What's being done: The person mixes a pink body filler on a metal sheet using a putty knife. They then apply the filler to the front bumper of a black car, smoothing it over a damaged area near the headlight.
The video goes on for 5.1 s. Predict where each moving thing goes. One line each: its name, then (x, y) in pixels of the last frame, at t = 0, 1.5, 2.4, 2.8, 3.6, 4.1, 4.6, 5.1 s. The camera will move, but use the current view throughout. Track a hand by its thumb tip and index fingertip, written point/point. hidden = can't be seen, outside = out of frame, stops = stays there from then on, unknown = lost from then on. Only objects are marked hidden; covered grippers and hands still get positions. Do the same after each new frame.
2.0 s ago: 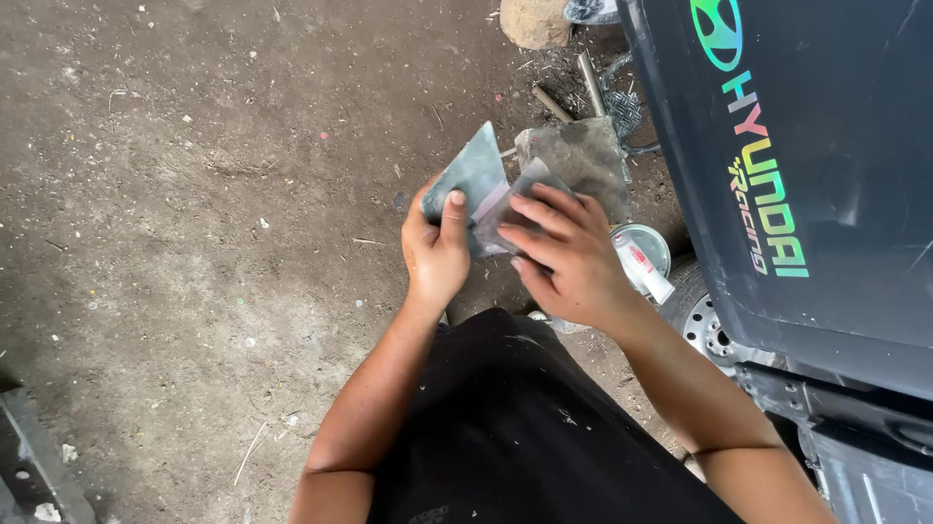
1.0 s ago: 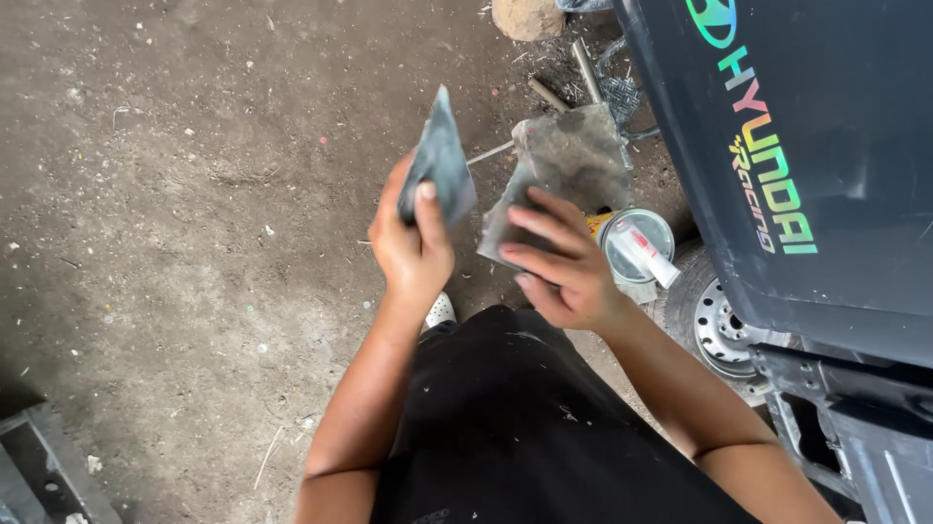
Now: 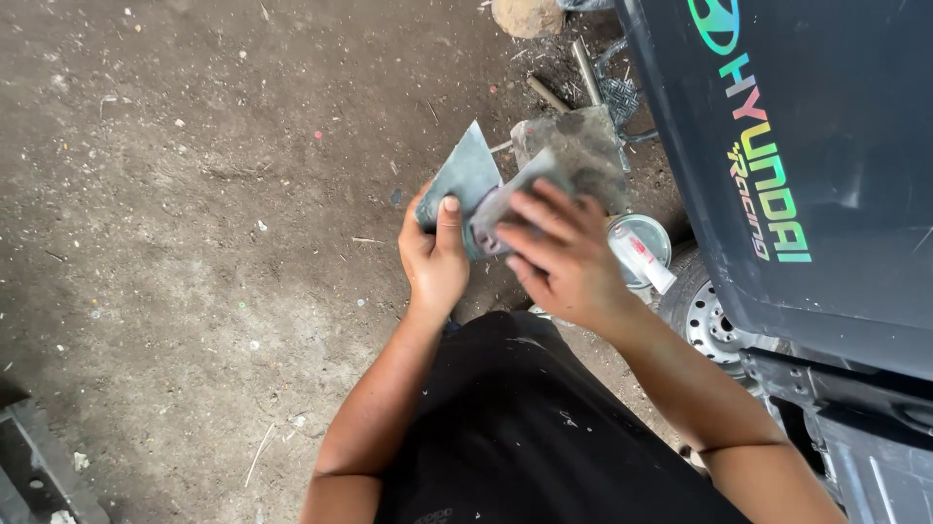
metal mixing sheet with pink filler: (465, 183) (462, 201) (468, 204) (451, 186) (454, 192) (487, 201) (453, 186) (456, 193)
flat metal putty knife: (522, 198) (505, 237) (534, 225) (531, 217) (511, 222) (541, 194) (525, 226) (505, 222)
left hand: (450, 202)/(442, 184) (442, 225)/(433, 200) (434, 203)/(436, 186) (430, 194)/(420, 171) (435, 201)/(431, 179) (464, 226)/(454, 196) (439, 205)/(426, 175) (439, 217)/(426, 188)
right hand: (511, 258)/(502, 231) (507, 292)/(488, 274) (540, 263)/(532, 224) (517, 274)/(502, 252) (514, 273)/(499, 234) (535, 238)/(528, 201) (526, 289)/(511, 270) (499, 286)/(481, 263)

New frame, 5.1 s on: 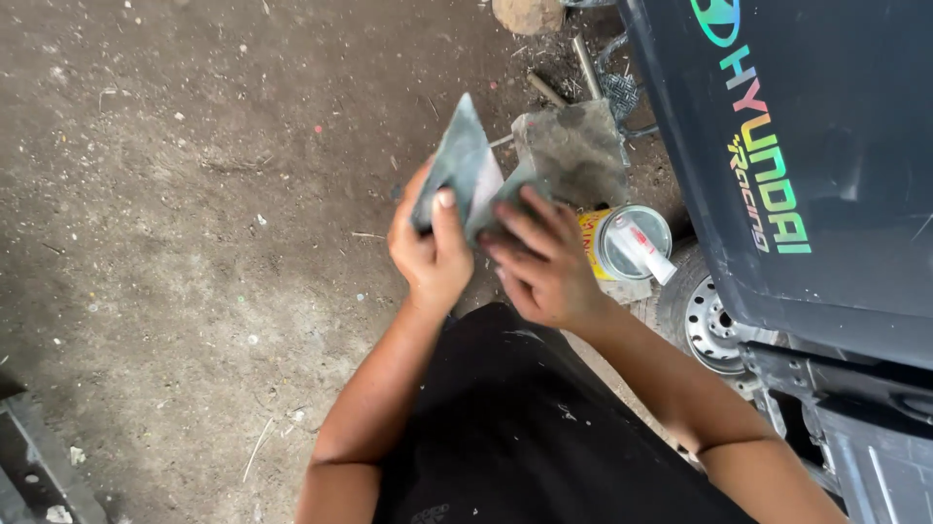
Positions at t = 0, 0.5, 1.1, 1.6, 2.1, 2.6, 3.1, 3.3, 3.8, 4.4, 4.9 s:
metal mixing sheet with pink filler: (462, 169) (428, 183) (456, 189) (473, 186) (449, 186) (458, 172) (456, 173) (468, 191) (487, 164) (448, 179) (467, 175)
flat metal putty knife: (510, 201) (518, 198) (538, 208) (514, 201) (538, 214) (508, 190) (502, 183) (511, 197) (518, 172) (525, 200) (525, 194)
left hand: (445, 193)/(432, 164) (393, 186)/(399, 174) (419, 186)/(425, 172) (459, 216)/(452, 187) (413, 189)/(418, 174) (441, 190)/(435, 170) (440, 191)/(435, 175) (434, 186)/(443, 176) (473, 196)/(468, 171) (411, 171)/(421, 161) (447, 182)/(439, 165)
right hand: (503, 266)/(486, 241) (525, 233)/(510, 205) (536, 248)/(524, 211) (508, 267)/(483, 245) (531, 246)/(510, 222) (509, 253)/(491, 230) (502, 252)/(488, 230) (528, 244)/(516, 203) (518, 236)/(498, 215) (534, 237)/(519, 212) (534, 250)/(519, 223)

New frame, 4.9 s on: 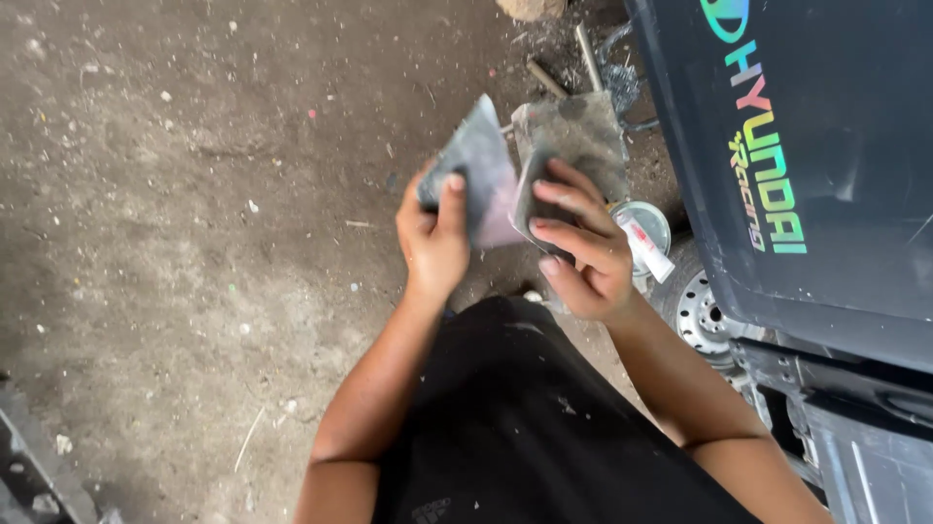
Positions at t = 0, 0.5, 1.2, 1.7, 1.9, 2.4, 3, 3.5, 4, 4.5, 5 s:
metal mixing sheet with pink filler: (477, 175) (439, 161) (389, 149) outside outside outside outside outside outside outside outside
flat metal putty knife: (539, 198) (488, 196) (485, 138) outside outside outside outside outside outside outside outside
left hand: (456, 183)/(447, 164) (421, 190)/(406, 166) (363, 151)/(362, 144) outside outside outside outside outside outside outside outside
right hand: (546, 255)/(533, 228) (483, 262)/(464, 240) (487, 178)/(477, 124) outside outside outside outside outside outside outside outside

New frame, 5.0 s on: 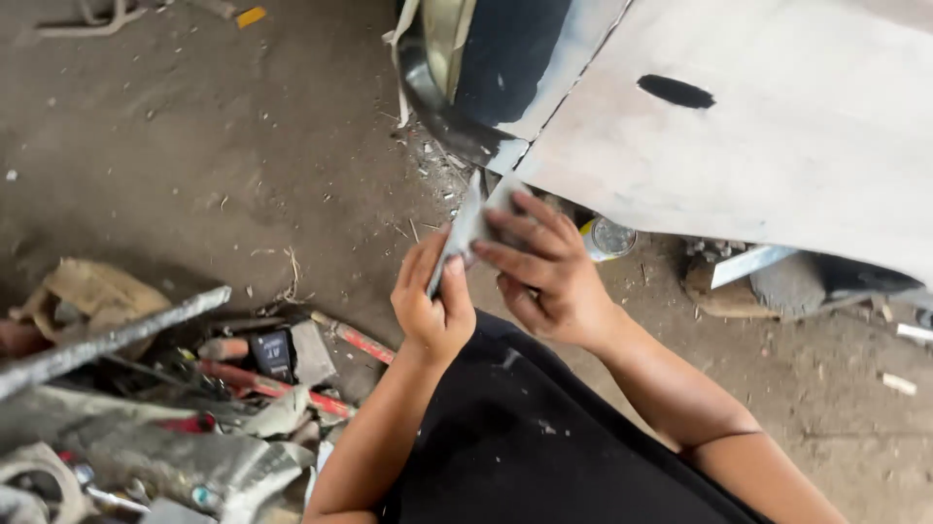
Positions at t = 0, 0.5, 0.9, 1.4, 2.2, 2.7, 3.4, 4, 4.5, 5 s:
metal mixing sheet with pink filler: (461, 230) (500, 97) (500, 29) (518, 107) (677, 315) (652, 251) (477, 104) (468, 103) stops
flat metal putty knife: (501, 213) (541, 80) (613, 73) (543, 140) (672, 434) (690, 376) (741, 94) outside outside outside
left hand: (452, 257)/(447, 231) (474, 76)/(488, 70) outside (508, 59)/(528, 66) (697, 282)/(693, 292) (670, 214)/(669, 220) (478, 63)/(491, 70) (465, 63)/(476, 74) stops
right hand: (509, 277)/(480, 249) (536, 155)/(534, 92) (625, 123)/(656, 72) (515, 174)/(547, 131) (690, 478)/(700, 448) (720, 426)/(709, 390) (729, 115)/(689, 99) outside outside outside

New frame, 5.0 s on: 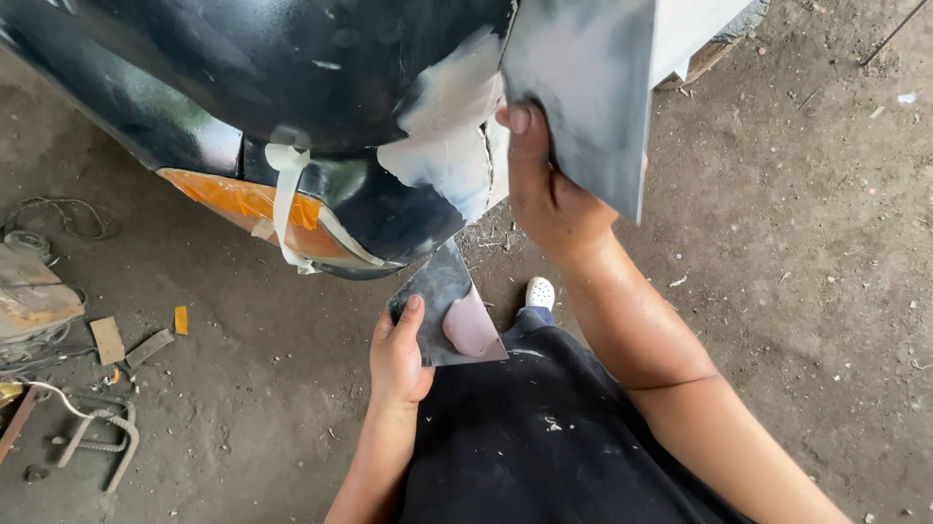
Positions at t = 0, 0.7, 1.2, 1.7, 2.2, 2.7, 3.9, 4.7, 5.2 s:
metal mixing sheet with pink filler: (446, 309) (449, 309) (446, 311) (446, 309) (449, 315) (444, 321) (451, 322) stops
flat metal putty knife: (583, 90) (579, 122) (563, 115) (568, 149) (549, 149) (551, 153) (533, 161) (523, 163) (524, 159)
left hand: (416, 299)/(421, 281) (419, 300)/(427, 284) (414, 300)/(424, 285) (414, 300)/(423, 287) (417, 306)/(426, 292) (412, 312)/(422, 298) (417, 311)/(427, 298) stops
right hand: (525, 105)/(527, 97) (518, 143)/(520, 136) (519, 132)/(516, 124) (514, 153)/(511, 151) (509, 143)/(505, 150) (509, 151)/(510, 148) (502, 156)/(505, 151) stops

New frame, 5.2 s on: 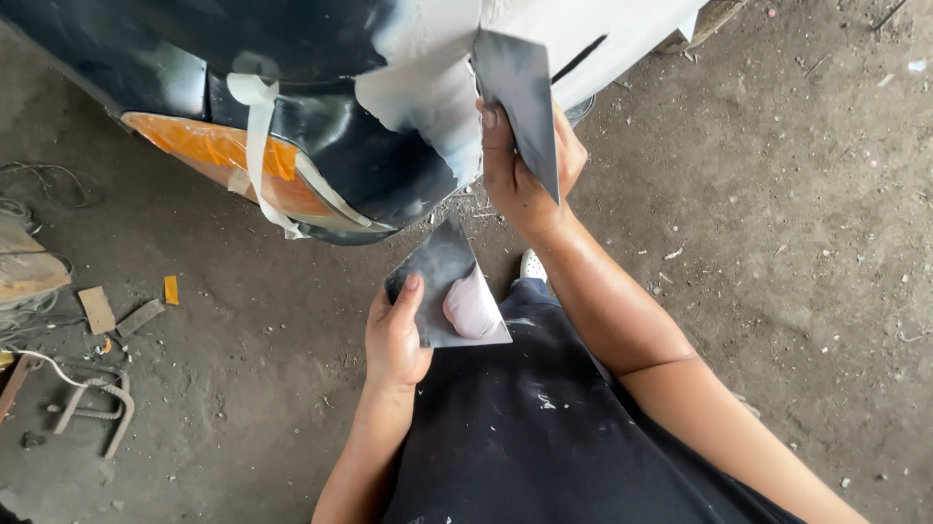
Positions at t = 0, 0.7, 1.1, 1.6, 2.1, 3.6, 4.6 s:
flat metal putty knife: (519, 102) (513, 106) (518, 102) (508, 93) (571, 120) (526, 102) (520, 134)
right hand: (494, 103)/(493, 96) (491, 106)/(498, 100) (496, 98)/(497, 92) (493, 100)/(495, 98) (544, 129)/(548, 123) (503, 123)/(508, 114) (501, 146)/(505, 138)

